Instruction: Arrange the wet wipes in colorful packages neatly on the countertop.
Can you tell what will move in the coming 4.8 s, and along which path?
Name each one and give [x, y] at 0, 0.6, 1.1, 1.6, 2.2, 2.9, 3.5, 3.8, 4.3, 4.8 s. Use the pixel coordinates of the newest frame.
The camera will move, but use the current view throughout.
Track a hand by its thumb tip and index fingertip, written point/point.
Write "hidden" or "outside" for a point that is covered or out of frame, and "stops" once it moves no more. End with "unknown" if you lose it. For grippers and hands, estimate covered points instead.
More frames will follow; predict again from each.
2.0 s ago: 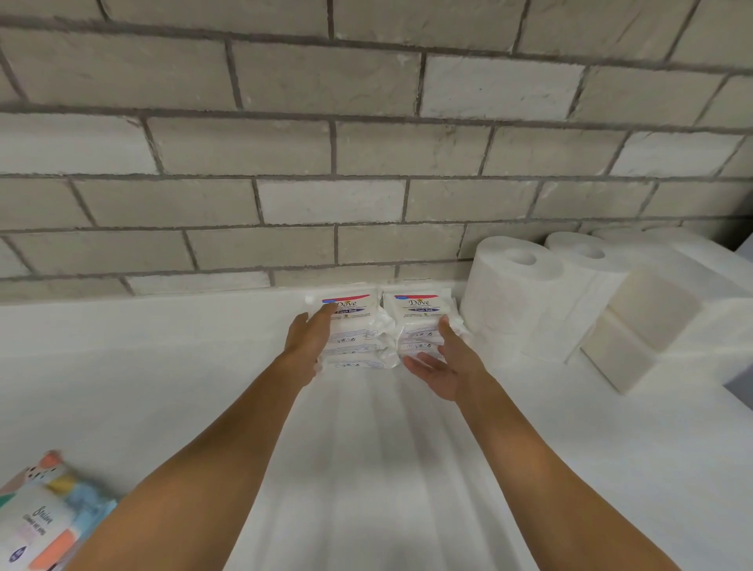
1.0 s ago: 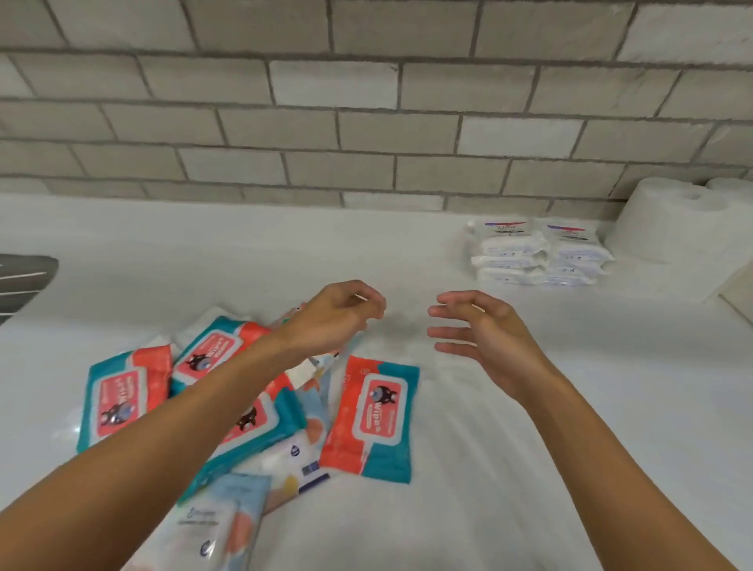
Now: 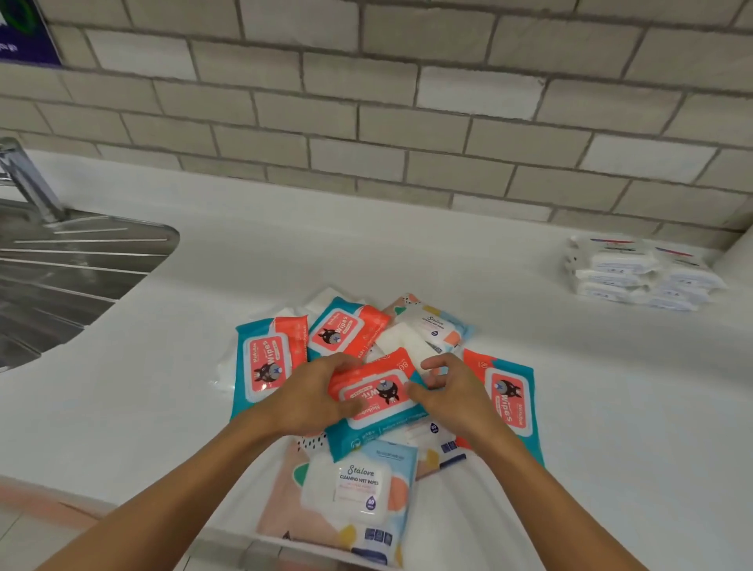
red and teal wipes pack: [376, 400] [392, 375] [408, 369] [389, 370] [423, 359] [474, 293] [471, 255] [470, 257] [499, 258] [523, 271]
red and teal wipes pack: [506, 400] [506, 400] [506, 400] [500, 401] [527, 386] [583, 257] [564, 242] [559, 241] [597, 211] [614, 209]
left hand: [369, 400]/[366, 355] [381, 362]/[359, 320] [402, 368]/[394, 347] [387, 364]/[375, 342] [424, 352]/[410, 333] [482, 280]/[469, 271] [481, 244]/[470, 235] [478, 246]/[469, 239] [503, 244]/[496, 240] [526, 253]/[492, 260]
right hand: [403, 378]/[418, 361] [407, 365]/[423, 345] [431, 366]/[434, 356] [468, 405]/[533, 388] [504, 390]/[530, 381] [560, 269]/[556, 254] [531, 260]/[519, 253] [522, 263]/[514, 258] [551, 268]/[552, 258] [542, 285]/[550, 265]

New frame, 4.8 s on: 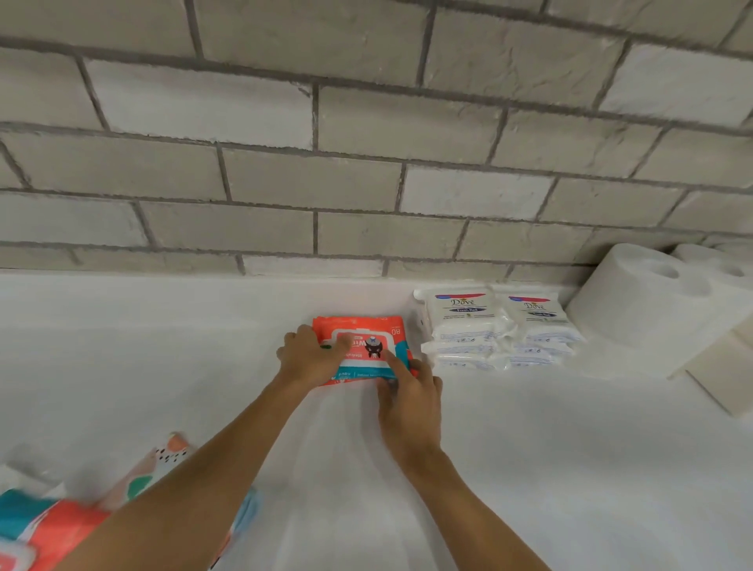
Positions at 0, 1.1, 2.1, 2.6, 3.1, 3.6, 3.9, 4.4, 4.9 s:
red and teal wipes pack: [361, 346] [380, 343] [366, 362] stops
red and teal wipes pack: [41, 532] [41, 532] [41, 532] [41, 532] outside outside outside outside outside
left hand: [355, 328]/[322, 334] [366, 342]/[349, 331] outside outside outside outside outside outside outside
right hand: [380, 374]/[389, 341] [401, 370]/[411, 346] outside outside outside/[67, 526] outside/[33, 551] outside outside outside

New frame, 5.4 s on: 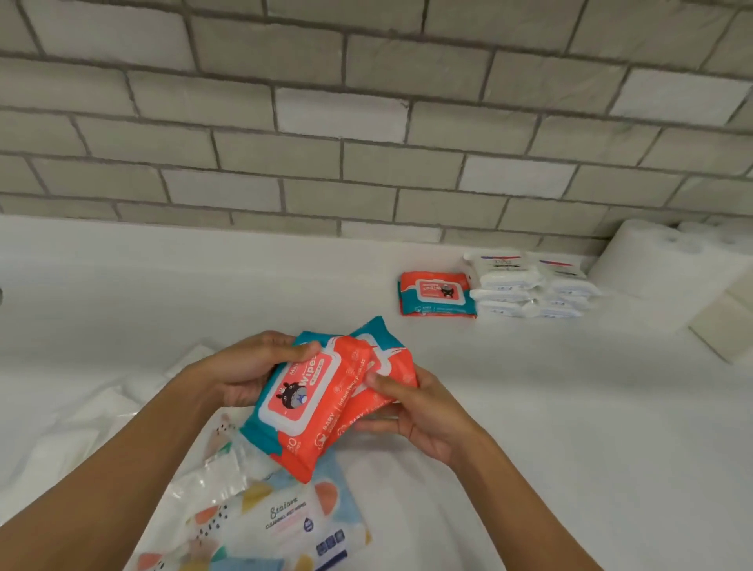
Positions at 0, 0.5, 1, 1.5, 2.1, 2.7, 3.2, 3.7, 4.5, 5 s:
red and teal wipes pack: [308, 398] [368, 310] [385, 305] [391, 296] [419, 306] [434, 286] [444, 270] stops
red and teal wipes pack: [382, 363] [436, 305] [441, 280] [443, 277] [440, 293] stops
left hand: [323, 362]/[330, 374] [356, 284]/[362, 290] [373, 284]/[373, 287] [377, 274]/[376, 276] [418, 274]/[420, 277] [419, 297]/[417, 302] [426, 264]/[412, 266] stops
right hand: [364, 376]/[362, 364] [434, 309]/[435, 304] [443, 276]/[451, 285] [463, 275]/[467, 289] [432, 282]/[432, 280] [439, 277]/[446, 273] [463, 275]/[465, 281] [472, 285]/[478, 288] [465, 298]/[475, 304] [454, 305]/[454, 303]

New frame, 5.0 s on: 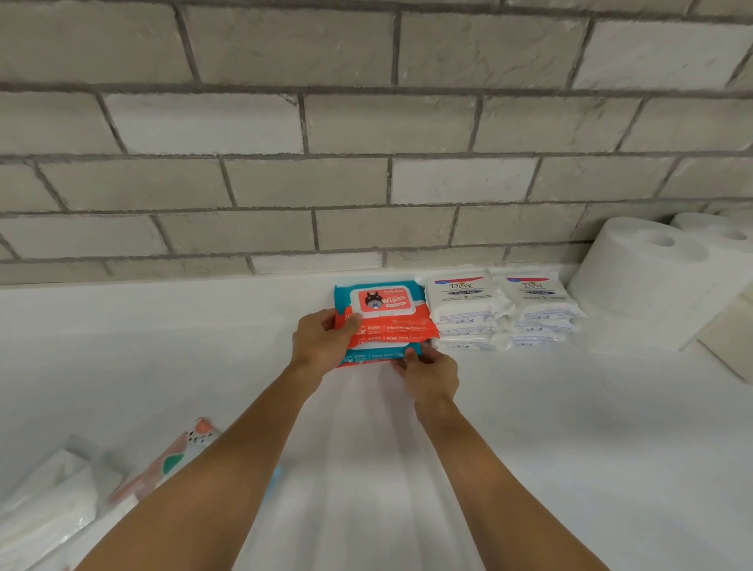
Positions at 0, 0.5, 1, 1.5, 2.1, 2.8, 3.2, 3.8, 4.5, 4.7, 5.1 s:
pastel Stalove wipes pack: [177, 457] [177, 457] [177, 457] [171, 531] [137, 508] outside outside [11, 566] [60, 401] [107, 372] [160, 338]
pastel Stalove wipes pack: hidden hidden outside outside outside outside outside outside [259, 410] [272, 366] [272, 350]
left hand: [362, 308]/[349, 310] [343, 307]/[325, 314] [269, 360]/[277, 354] [155, 513]/[158, 485] [141, 530]/[148, 493] [51, 570]/[87, 520] [34, 566]/[56, 521] [43, 539]/[62, 502] [70, 391]/[81, 377] [114, 362]/[122, 347] [165, 334]/[165, 326]
right hand: [404, 347]/[405, 345] [414, 345]/[431, 344] [354, 387]/[349, 385] [228, 494]/[264, 475] [188, 486]/[205, 485] outside/[141, 540] outside outside [285, 397]/[279, 384] [285, 345]/[293, 332] [297, 332]/[322, 305]

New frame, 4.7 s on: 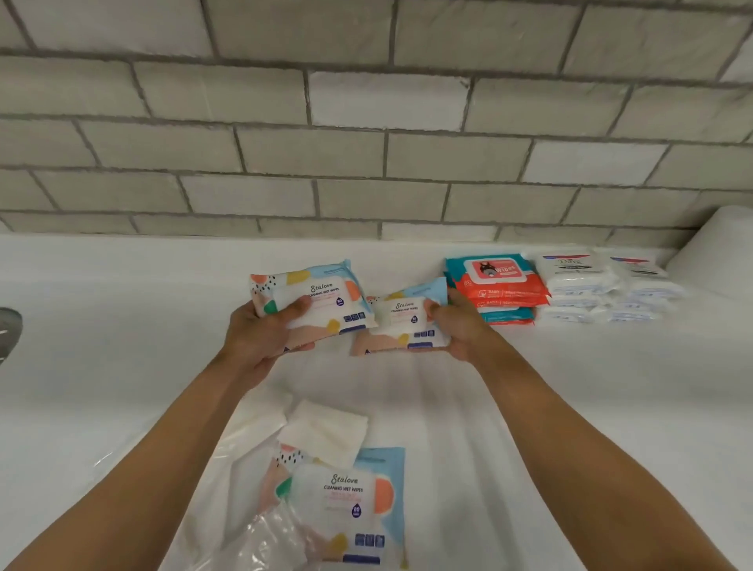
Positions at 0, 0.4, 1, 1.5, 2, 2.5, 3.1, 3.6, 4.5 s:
pastel Stalove wipes pack: [312, 306] [330, 286] [383, 300] [386, 301] [400, 293] [395, 305] stops
pastel Stalove wipes pack: [402, 320] [392, 309] [396, 325] stops
pastel Stalove wipes pack: outside outside outside outside outside outside outside outside [321, 560]
left hand: [310, 300]/[304, 290] [329, 283]/[321, 278] [375, 287]/[352, 292] [359, 313]/[363, 325] [373, 295]/[372, 309] [351, 308]/[353, 304] [315, 521]/[330, 516] outside outside/[291, 491]
right hand: [422, 302]/[423, 291] [419, 294]/[439, 272] [401, 322]/[409, 295] [393, 355]/[400, 318] [408, 356]/[417, 316] [402, 329]/[403, 303] [348, 478]/[339, 470] outside [367, 536]/[372, 529]

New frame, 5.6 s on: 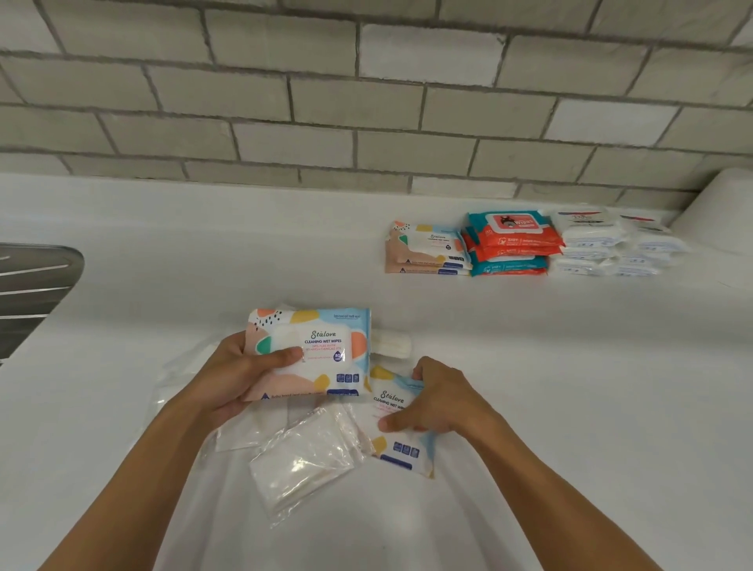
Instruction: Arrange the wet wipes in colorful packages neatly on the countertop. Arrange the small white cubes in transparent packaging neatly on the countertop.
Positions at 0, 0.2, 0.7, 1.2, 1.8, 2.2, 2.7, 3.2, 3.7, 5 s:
pastel Stalove wipes pack: [308, 351] [308, 345] [308, 301] [348, 232] [368, 220] [400, 211] [429, 210] [436, 215] [441, 216] [432, 227]
pastel Stalove wipes pack: [397, 420] [387, 420] [420, 356] [438, 244] [431, 231] [426, 249] stops
white item in clear packet: [308, 457] [308, 457] [308, 457] hidden hidden hidden hidden hidden hidden [314, 492]
white item in clear packet: [391, 345] [391, 345] [391, 345] [391, 345] [391, 345] [391, 345] [391, 345] [391, 345] [391, 345] [364, 342]
left hand: [307, 360]/[301, 335] [304, 351]/[303, 330] [300, 301]/[304, 289] [338, 231]/[342, 225] [359, 220]/[359, 216] [394, 209]/[392, 209] [425, 214]/[417, 211] [425, 223]/[406, 208] [412, 222]/[389, 211] [342, 494]/[346, 440]
right hand: [375, 420]/[408, 380] [377, 423]/[408, 381] [444, 359]/[437, 344] [442, 242]/[448, 232] [438, 233]/[457, 205] [447, 232]/[453, 209] [437, 219]/[463, 206] [445, 230]/[452, 215] [436, 246]/[442, 227] [369, 359]/[371, 327]

